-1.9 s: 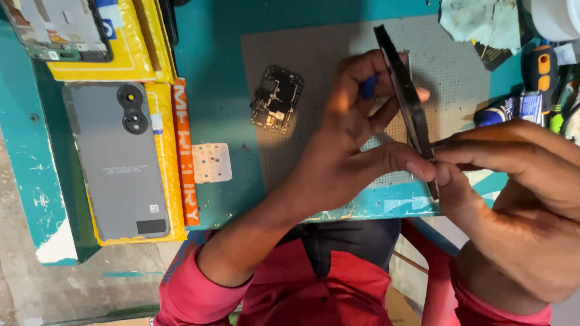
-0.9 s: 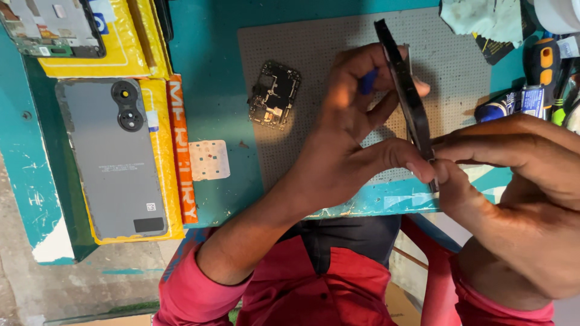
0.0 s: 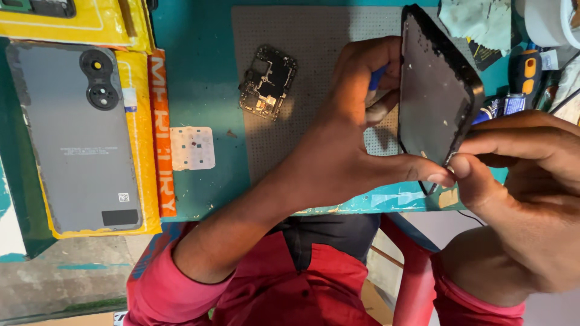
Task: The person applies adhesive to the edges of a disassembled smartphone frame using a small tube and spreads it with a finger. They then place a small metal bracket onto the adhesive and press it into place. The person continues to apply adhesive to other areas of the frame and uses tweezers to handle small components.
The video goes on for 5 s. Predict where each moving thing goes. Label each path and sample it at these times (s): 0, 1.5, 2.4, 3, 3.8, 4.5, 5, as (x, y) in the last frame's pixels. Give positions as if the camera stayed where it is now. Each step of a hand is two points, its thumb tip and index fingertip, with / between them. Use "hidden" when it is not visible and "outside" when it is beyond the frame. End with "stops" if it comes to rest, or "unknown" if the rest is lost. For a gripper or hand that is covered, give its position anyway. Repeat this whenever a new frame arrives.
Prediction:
black and silver smartphone frame: (433, 98) (436, 96) (431, 94) (428, 96) (426, 99) (423, 96) (396, 163)
left hand: (438, 183)/(400, 58) (431, 181)/(396, 52) (431, 180)/(396, 50) (428, 179)/(393, 55) (427, 183)/(394, 59) (426, 176)/(391, 53) (423, 192)/(403, 92)
right hand: (456, 167)/(468, 142) (460, 166)/(467, 142) (453, 161)/(465, 141) (450, 162)/(457, 143) (446, 165)/(457, 146) (441, 163)/(455, 142) (399, 216)/(432, 204)

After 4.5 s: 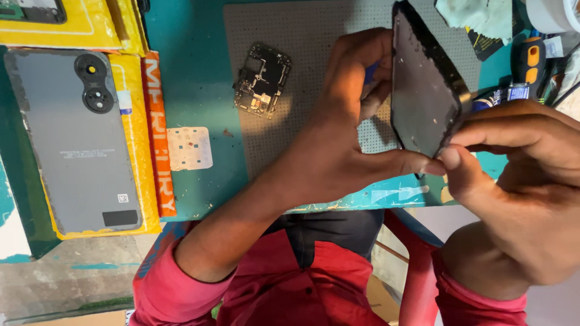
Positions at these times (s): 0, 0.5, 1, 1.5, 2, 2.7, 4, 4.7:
black and silver smartphone frame: (424, 89) (396, 158) (397, 175) (405, 173) (409, 152) (483, 110) (476, 119) (457, 115)
small blue tube cap: (370, 72) hidden hidden hidden hidden (396, 114) (404, 119) (384, 117)
left hand: (429, 170)/(390, 47) (426, 187)/(398, 86) (411, 238)/(412, 142) (417, 239)/(429, 137) (422, 215)/(433, 91) (405, 141)/(410, 88) (412, 139)/(414, 115) (393, 132)/(397, 105)
right hand: (445, 157)/(459, 136) (401, 211)/(434, 199) (406, 229)/(410, 215) (409, 224)/(411, 220) (411, 205)/(508, 120) (391, 162)/(517, 159) (369, 171)/(495, 166) (382, 169)/(490, 163)

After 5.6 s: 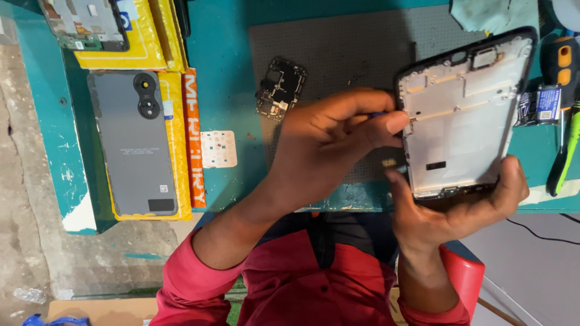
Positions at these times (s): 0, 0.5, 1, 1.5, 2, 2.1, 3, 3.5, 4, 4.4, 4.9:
black and silver smartphone frame: (459, 120) (453, 117) (418, 97) (423, 100) (436, 118) (435, 116) (413, 96) (406, 89) (402, 88) (399, 91) (396, 89)
black glue tube with blue nozzle: (535, 106) (535, 106) (535, 106) (535, 106) (512, 117) (511, 113) (394, 148) (365, 130) (347, 135) (332, 132) (320, 130)
left hand: (389, 128)/(397, 112) (385, 126)/(390, 117) (354, 105)/(360, 86) (356, 102)/(365, 89) (344, 97)/(363, 90) (343, 94)/(363, 88) (338, 92)/(355, 84) (337, 94)/(354, 85) (339, 97)/(353, 85) (341, 99)/(355, 87) (342, 100)/(357, 88)
right hand: (383, 171)/(508, 162) (396, 159)/(435, 143) (546, 141)/(577, 133) (527, 119)/(529, 122) (519, 114)/(517, 107) (519, 117)/(519, 109) (437, 157)/(455, 138) (426, 151)/(449, 139) (423, 146)/(446, 136) (419, 139)/(440, 131) (413, 135)/(431, 128)

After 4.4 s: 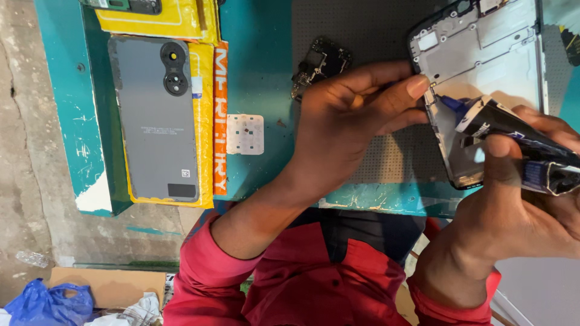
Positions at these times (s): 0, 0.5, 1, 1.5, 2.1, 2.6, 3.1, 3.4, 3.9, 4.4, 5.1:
black and silver smartphone frame: (482, 86) (480, 84) (482, 83) (480, 83) (466, 88) (457, 96) (501, 85) (511, 99) (520, 111) (527, 114) (506, 91)
black glue tube with blue nozzle: (512, 138) (507, 135) (503, 132) (507, 130) (510, 144) (518, 156) outside outside outside outside outside
left hand: (412, 89)/(422, 77) (413, 90)/(424, 78) (415, 91)/(425, 79) (415, 90)/(428, 78) (403, 90)/(416, 76) (398, 80)/(415, 69) (415, 61)/(437, 40) (424, 70)/(445, 51) (431, 83)/(451, 64) (433, 87)/(451, 67) (433, 88)/(441, 66)
right hand: (490, 142)/(519, 136) (485, 137)/(509, 133) (484, 129)/(513, 128) (489, 137)/(510, 133) (487, 123)/(536, 126) (498, 112)/(577, 86) outside outside outside outside outside

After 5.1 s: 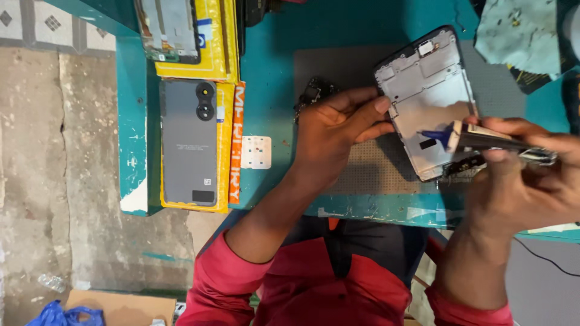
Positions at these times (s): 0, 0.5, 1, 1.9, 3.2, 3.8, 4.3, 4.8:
black and silver smartphone frame: (430, 104) (426, 93) (429, 93) (432, 92) (433, 96) (436, 98) (449, 106) (442, 98)
black glue tube with blue nozzle: (485, 140) (452, 134) (451, 134) (447, 134) (449, 141) outside (550, 139) (529, 116)
left hand: (380, 102)/(389, 91) (380, 103)/(387, 96) (384, 104)/(390, 98) (385, 103)/(390, 96) (386, 104)/(392, 96) (382, 97)/(392, 89) (395, 99)/(403, 90) (392, 110)/(396, 105)
right hand: (499, 142)/(532, 139) (460, 142)/(487, 148) (458, 143)/(488, 147) (450, 144)/(485, 147) (447, 152)/(483, 157) (567, 151)/outside (559, 158)/(568, 162) (398, 162)/(424, 137)

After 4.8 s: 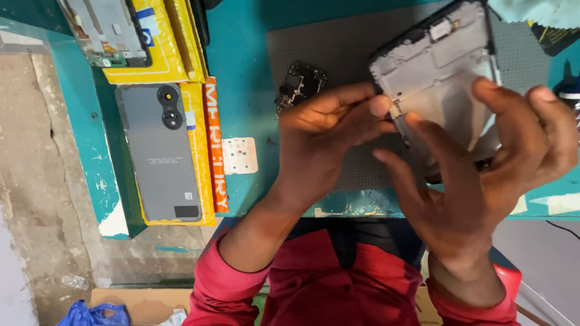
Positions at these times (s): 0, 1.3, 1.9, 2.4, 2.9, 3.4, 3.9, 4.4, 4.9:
black and silver smartphone frame: (440, 86) (452, 91) (450, 90) (446, 89) (443, 82) (421, 81) (411, 83) stops
right hand: (390, 163)/(419, 134) (403, 152)/(412, 131) (402, 151)/(415, 131) (401, 153)/(416, 130) (398, 149)/(413, 132) (391, 121)/(435, 113) (395, 124)/(445, 114) (396, 124)/(445, 121) (399, 136)/(457, 117)

